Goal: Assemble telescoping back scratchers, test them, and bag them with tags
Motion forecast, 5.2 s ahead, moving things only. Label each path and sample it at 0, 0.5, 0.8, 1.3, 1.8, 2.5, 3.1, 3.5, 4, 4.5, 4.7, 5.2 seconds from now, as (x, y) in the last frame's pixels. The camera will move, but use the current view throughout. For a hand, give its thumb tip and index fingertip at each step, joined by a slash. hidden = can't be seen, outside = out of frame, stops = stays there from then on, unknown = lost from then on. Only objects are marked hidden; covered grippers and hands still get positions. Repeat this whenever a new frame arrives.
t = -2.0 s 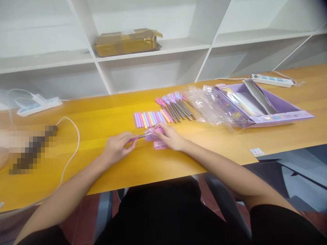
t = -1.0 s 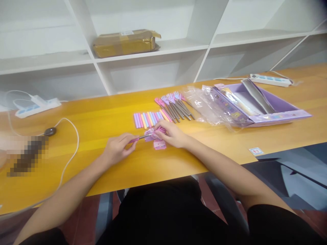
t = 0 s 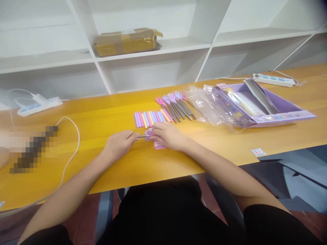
pink telescoping back scratcher: (144, 136) (146, 115) (147, 106) (153, 107) (153, 110) (152, 110) (152, 109) (151, 111) (151, 112) (146, 119) (144, 126) (141, 138)
left hand: (138, 138)/(135, 137) (115, 120)/(113, 121) (99, 112)/(96, 112) (100, 117)/(96, 115) (99, 117)/(96, 115) (98, 116)/(98, 116) (97, 115)/(96, 115) (90, 117)/(88, 123) (99, 119)/(92, 126) (114, 125)/(108, 133) (122, 130)/(117, 138) (132, 137)/(128, 144)
right hand: (149, 138)/(151, 139) (173, 113)/(176, 116) (199, 97)/(198, 101) (208, 99)/(208, 99) (206, 103)/(210, 103) (208, 103)/(209, 103) (208, 104)/(209, 104) (209, 104)/(210, 103) (205, 105)/(207, 103) (176, 113)/(179, 108) (167, 122)/(170, 117) (154, 137)/(155, 132)

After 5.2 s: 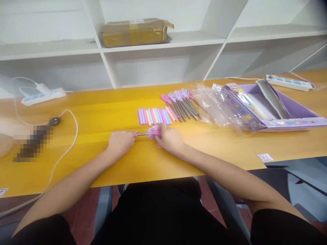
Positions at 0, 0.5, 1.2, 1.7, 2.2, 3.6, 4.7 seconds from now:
pink telescoping back scratcher: (143, 134) (145, 131) (147, 129) (147, 133) (147, 133) (147, 124) (152, 100)
left hand: (135, 133)/(129, 140) (137, 133)/(132, 134) (138, 132)/(135, 132) (138, 136)/(135, 136) (139, 136)/(140, 135) (132, 127)/(133, 128) (92, 102)/(93, 106)
right hand: (156, 134)/(158, 130) (155, 132)/(157, 125) (159, 128)/(158, 121) (157, 136)/(153, 131) (156, 134)/(156, 133) (162, 120)/(162, 124) (215, 89)/(209, 98)

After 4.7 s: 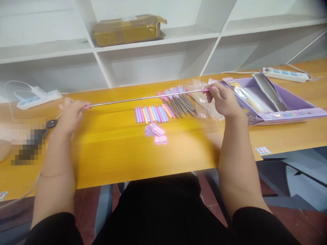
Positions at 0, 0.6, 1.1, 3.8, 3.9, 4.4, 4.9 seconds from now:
pink telescoping back scratcher: (148, 98) (152, 99) (153, 100) (149, 112) (145, 116) (145, 123) (146, 125)
left hand: (88, 103)/(90, 107) (89, 106)/(90, 111) (91, 111)/(92, 113) (120, 117)/(118, 122) (124, 119)/(121, 123) (134, 128)/(134, 126) (134, 130)/(135, 128)
right hand: (210, 85)/(205, 94) (224, 85)/(216, 94) (221, 87)/(217, 91) (182, 98)/(182, 106) (176, 102)/(177, 110) (157, 123)/(155, 121) (159, 125)/(155, 122)

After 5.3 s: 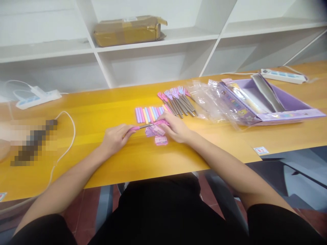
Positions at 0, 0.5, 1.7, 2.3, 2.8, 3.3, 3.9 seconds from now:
pink telescoping back scratcher: (147, 126) (147, 126) (145, 126) (143, 113) (146, 101) (151, 102) (154, 101)
left hand: (135, 131)/(137, 128) (135, 131)/(136, 128) (133, 128)/(130, 128) (115, 117)/(115, 117) (87, 108)/(90, 111) (96, 110)/(98, 115) (93, 108)/(96, 112)
right hand: (160, 125)/(156, 123) (159, 125)/(157, 124) (159, 128)/(158, 127) (175, 110)/(170, 112) (216, 83)/(214, 96) (194, 93)/(187, 97) (214, 77)/(213, 95)

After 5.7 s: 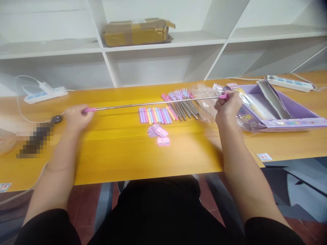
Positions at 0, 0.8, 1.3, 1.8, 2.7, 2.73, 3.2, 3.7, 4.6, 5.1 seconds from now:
pink telescoping back scratcher: (156, 103) (156, 103) (156, 103) (156, 107) (152, 119) (152, 121) (146, 125) (146, 123) (146, 125) (145, 112)
clear plastic sleeve bag: hidden hidden hidden hidden hidden hidden hidden hidden (225, 101) (246, 64)
left hand: (90, 111)/(86, 115) (88, 110)/(85, 115) (84, 110)/(88, 113) (107, 115)/(110, 118) (123, 124)/(130, 126) (125, 125)/(132, 128) (128, 128)/(132, 130) (130, 130)/(129, 132) (131, 131)/(131, 132) (136, 130)/(144, 131)
right hand: (224, 94)/(227, 95) (224, 97)/(227, 96) (227, 98)/(229, 95) (201, 96)/(204, 99) (168, 116)/(169, 117) (168, 116)/(169, 117) (156, 122)/(159, 121) (169, 111)/(169, 110) (229, 111)/(237, 106) (216, 91)/(212, 89)

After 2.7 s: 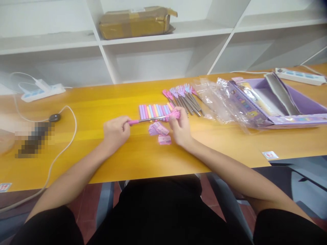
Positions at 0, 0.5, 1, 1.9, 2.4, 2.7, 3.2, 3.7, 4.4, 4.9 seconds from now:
pink telescoping back scratcher: (152, 119) (146, 122) (146, 121) (146, 123) (145, 109) (153, 119) (137, 103) (157, 118) (162, 127) (158, 131)
clear plastic sleeve bag: hidden hidden hidden (228, 97) (254, 55) (155, 121) (122, 128) (137, 146) (117, 114) (112, 110)
left hand: (124, 123)/(131, 126) (128, 126)/(132, 128) (130, 128)/(129, 130) (130, 129)/(131, 130) (136, 128)/(144, 130) (154, 155)/(155, 141) (139, 127)/(140, 134) (152, 150)/(150, 151) (124, 114)/(122, 120) (117, 111)/(116, 117)
right hand: (169, 114)/(170, 114) (157, 120)/(160, 118) (170, 108)/(170, 107) (233, 107)/(241, 102) (220, 86)/(215, 83) (152, 134)/(150, 133) (162, 122)/(157, 122) (151, 127)/(147, 127) (160, 123)/(170, 135) (156, 131)/(167, 140)

